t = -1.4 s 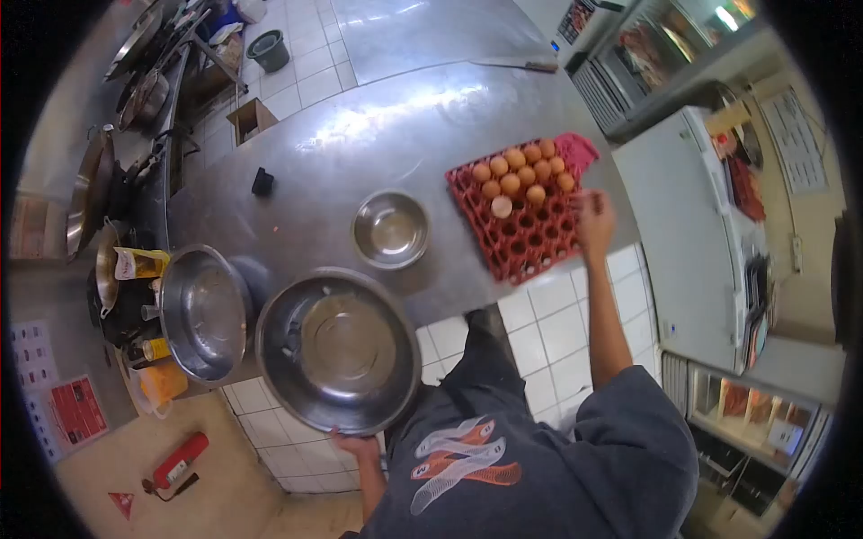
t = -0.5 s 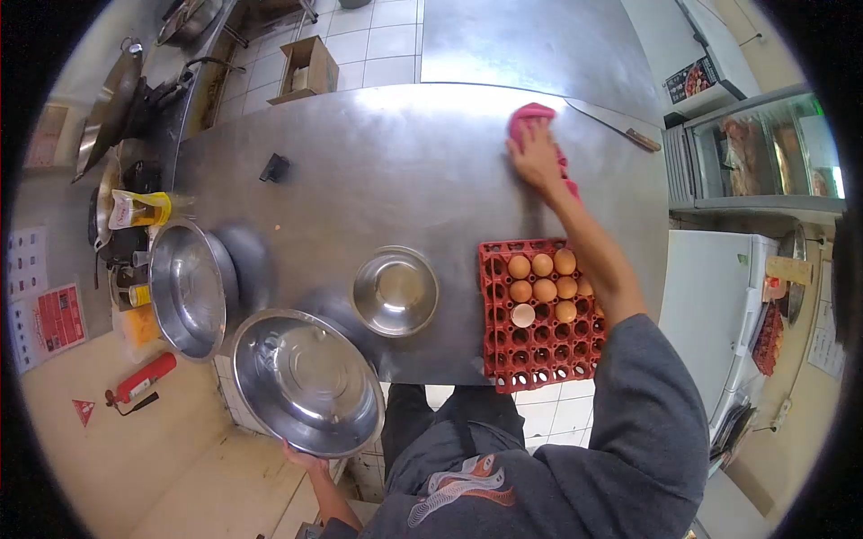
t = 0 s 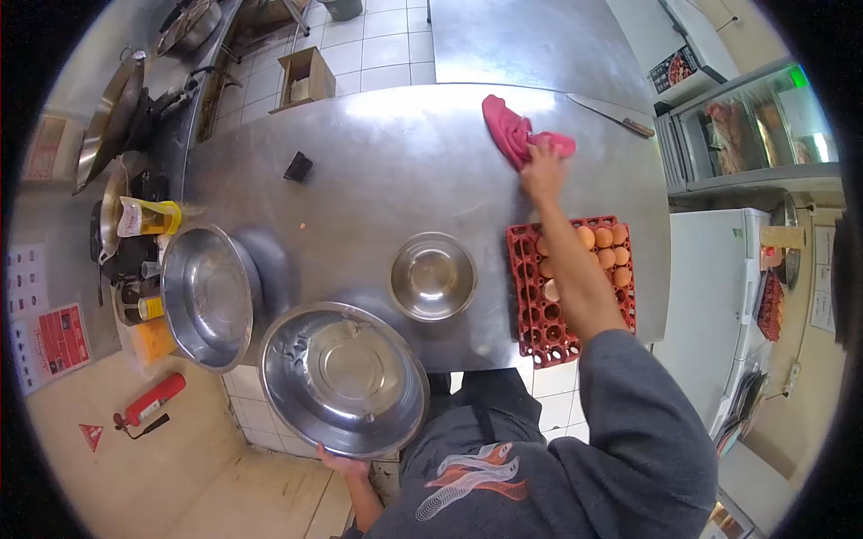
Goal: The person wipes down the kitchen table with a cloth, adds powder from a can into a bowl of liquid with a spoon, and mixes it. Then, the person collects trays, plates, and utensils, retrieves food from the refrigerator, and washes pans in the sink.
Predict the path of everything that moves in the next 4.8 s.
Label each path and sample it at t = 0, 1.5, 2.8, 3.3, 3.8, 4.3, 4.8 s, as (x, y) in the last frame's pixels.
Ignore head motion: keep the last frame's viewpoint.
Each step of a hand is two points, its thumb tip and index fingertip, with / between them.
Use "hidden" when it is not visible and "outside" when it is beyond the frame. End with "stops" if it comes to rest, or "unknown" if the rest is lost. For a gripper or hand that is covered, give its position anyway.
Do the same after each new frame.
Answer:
large steel basin: (344, 380) (341, 379) (340, 369) (340, 332) (345, 295) (358, 256) (378, 201)
small steel bowl: (433, 276) (433, 276) (433, 276) (433, 276) (468, 249) (522, 284) (451, 325)
pink cloth: (519, 136) (350, 190) (364, 216) (474, 159) (485, 158) stops
left hand: (318, 443)/(329, 423) (310, 448)/(320, 425) (306, 438)/(317, 417) (298, 408)/(308, 386) (292, 373)/(308, 350) (303, 340)/(324, 316) (329, 292)/(367, 266)
right hand: (534, 163)/(546, 142) (358, 224)/(325, 208) (369, 222)/(343, 221) (475, 161)/(459, 149) (493, 217)/(480, 205) (567, 268)/(564, 249) (486, 328)/(494, 315)

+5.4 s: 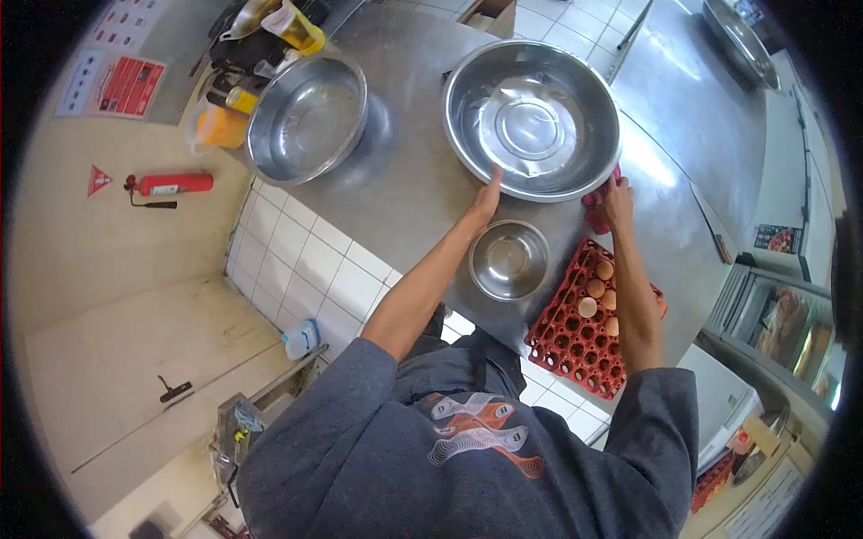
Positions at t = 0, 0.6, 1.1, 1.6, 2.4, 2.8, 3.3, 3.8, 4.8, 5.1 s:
small steel bowl: (508, 260) (474, 270) (291, 316) (279, 333) (312, 285) (374, 258) (430, 268) (485, 256) stops
pink cloth: (599, 202) (576, 251) (535, 242) (379, 176) (376, 182) (500, 276) (529, 437) (580, 475) (674, 508) (680, 504)
left hand: (498, 166)/(493, 168) (440, 276)/(444, 266) (277, 334)/(280, 325) (272, 352)/(273, 345) (294, 306)/(296, 300) (347, 275)/(351, 267) (393, 273)/(400, 268) (467, 278)/(471, 278) (554, 423)/(545, 419) (542, 453)/(536, 449)
right hand: (603, 188)/(611, 170) (570, 250)/(579, 235) (489, 251)/(518, 245) (346, 210)/(352, 192) (372, 226)/(380, 194) (487, 326)/(504, 307) (514, 452)/(531, 459) (581, 504)/(587, 505) (684, 526)/(682, 529) (679, 505)/(679, 507)

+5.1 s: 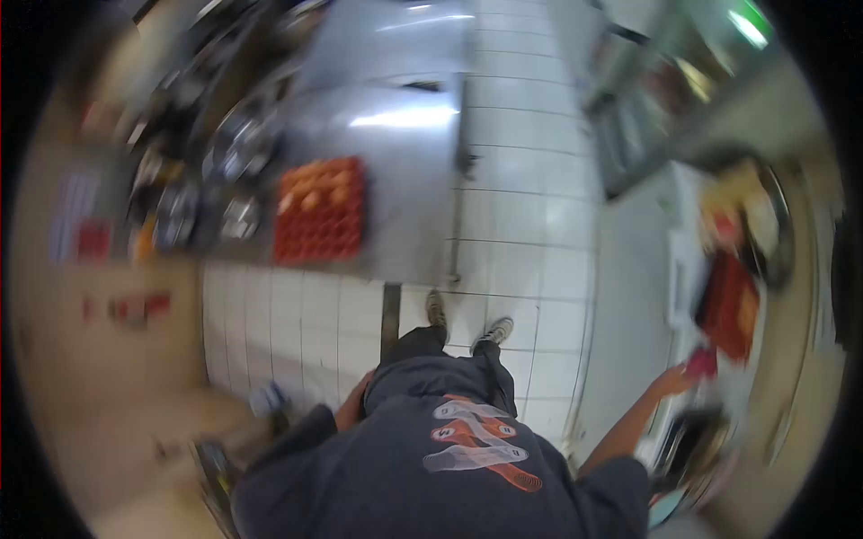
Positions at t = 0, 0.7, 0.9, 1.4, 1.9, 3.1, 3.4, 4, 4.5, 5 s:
large steel basin: (175, 216) (175, 216) (175, 216) (175, 216) (175, 216) (180, 193) (183, 188) stops
left hand: (373, 362)/(378, 366) (333, 401)/(343, 399) (287, 373)/(293, 371) (208, 286)/(208, 284) (158, 258)/(159, 265) (161, 223)/(164, 224) (163, 217)/(168, 218) (153, 230)/(149, 237) (150, 220)/(147, 226) (149, 225)/(145, 228)
right hand: (685, 361)/(692, 364) (399, 293)/(414, 276) (315, 293)/(321, 273) (225, 191)/(234, 179) (227, 148)/(238, 138) (187, 215)/(191, 205) (180, 221)/(183, 211) (142, 218)/(144, 216) (147, 215)/(150, 215) (157, 216)/(158, 216)

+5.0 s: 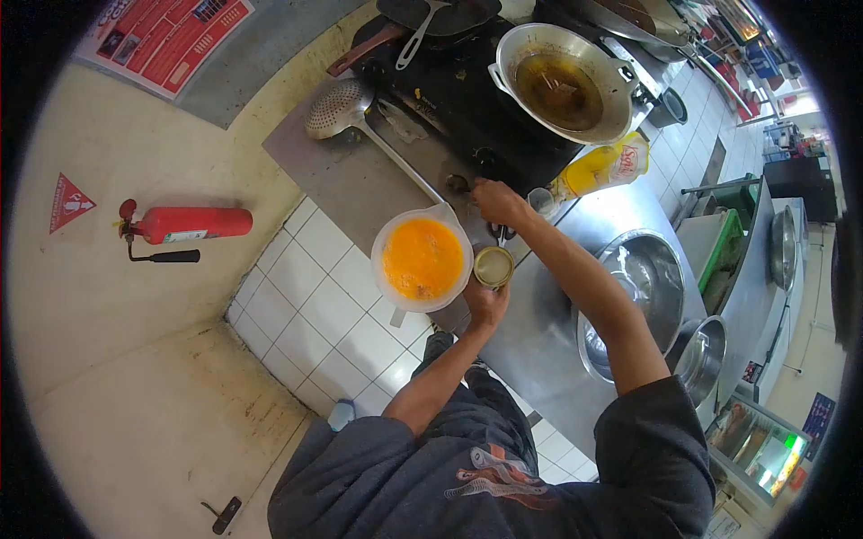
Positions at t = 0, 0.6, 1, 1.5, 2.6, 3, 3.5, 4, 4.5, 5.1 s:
yellow can of powder: (492, 268) (502, 278) (547, 345) (587, 414) (600, 425) (610, 415) (613, 399) (589, 377) (553, 374) (553, 376)
long black spoon: (467, 190) (559, 136) (638, 400) (652, 463) (622, 457) (631, 446) (635, 427) (647, 354) (632, 327) (630, 321)
left hand: (514, 271)/(483, 249) (520, 286)/(492, 261) (564, 361)/(551, 338) (594, 436)/(593, 419) (592, 444)/(615, 424) (603, 435)/(623, 414) (610, 420)/(625, 396) (593, 402)/(593, 374) (560, 399)/(553, 372) (560, 402)/(551, 377)
right hand: (487, 204)/(482, 201) (549, 166)/(554, 151) (647, 398)/(642, 384) (656, 477)/(654, 467) (629, 466)/(623, 456) (636, 455)/(630, 444) (638, 439)/(634, 428) (647, 368)/(644, 364) (634, 341)/(635, 330) (628, 336)/(628, 330)

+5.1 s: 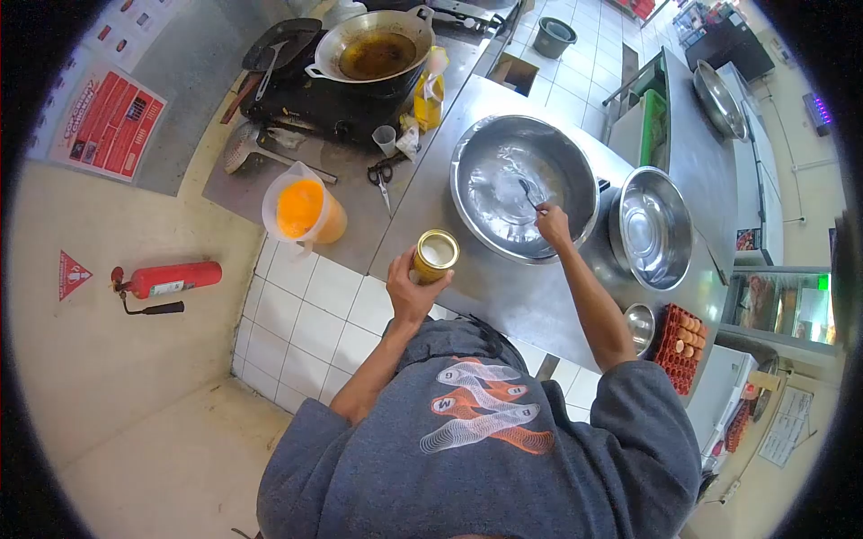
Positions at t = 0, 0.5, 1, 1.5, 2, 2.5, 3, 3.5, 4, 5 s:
yellow can of powder: (434, 255) (427, 257) (428, 257) (424, 260) (420, 263) (412, 256) (416, 255) (422, 255) (420, 254) (500, 324)
long black spoon: (533, 199) (552, 216) (527, 226) (523, 186) (563, 205) (509, 210) (541, 179) (557, 230) (501, 197) (582, 234)
left hand: (447, 274)/(420, 249) (441, 275)/(413, 253) (444, 274)/(415, 253) (441, 275)/(414, 256) (439, 276)/(412, 259) (433, 269)/(406, 252) (438, 270)/(412, 253) (444, 270)/(417, 248) (442, 268)/(417, 252) (524, 331)/(495, 312)
right hand: (538, 213)/(537, 209) (564, 217)/(563, 216) (538, 227)/(537, 230) (537, 200)/(536, 200) (574, 209)/(574, 211) (526, 218)/(523, 218) (552, 189)/(550, 189) (571, 225)/(570, 227) (521, 206)/(514, 203) (594, 254)/(587, 242)

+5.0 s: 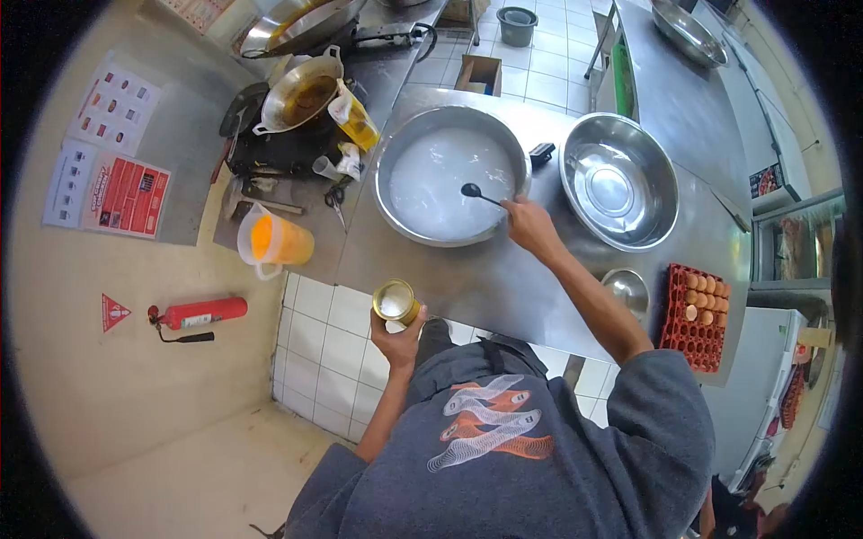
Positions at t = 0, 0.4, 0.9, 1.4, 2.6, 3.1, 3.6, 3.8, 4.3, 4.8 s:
yellow can of powder: (395, 303) (437, 298) (451, 254) (519, 262) (617, 268) (608, 238) (580, 257) (554, 273) (517, 282) (509, 284)
long black spoon: (492, 201) (499, 216) (519, 230) (559, 276) (647, 288) (651, 251) (645, 203) (631, 194) (644, 212) (607, 214)
left hand: (424, 309)/(390, 293) (462, 308)/(434, 293) (462, 270)/(439, 239) (519, 284)/(508, 243) (610, 286)/(614, 246) (609, 258)/(602, 222) (586, 275)/(570, 242) (567, 290)/(545, 263) (535, 297)/(508, 275) (529, 298)/(502, 284)
right hand: (512, 219)/(503, 209) (528, 238)/(515, 219) (554, 256)/(546, 241) (585, 310)/(577, 289) (663, 296)/(653, 295) (673, 268)/(662, 264) (652, 215)/(647, 209) (636, 207)/(632, 198) (654, 218)/(652, 218) (627, 224)/(620, 218)

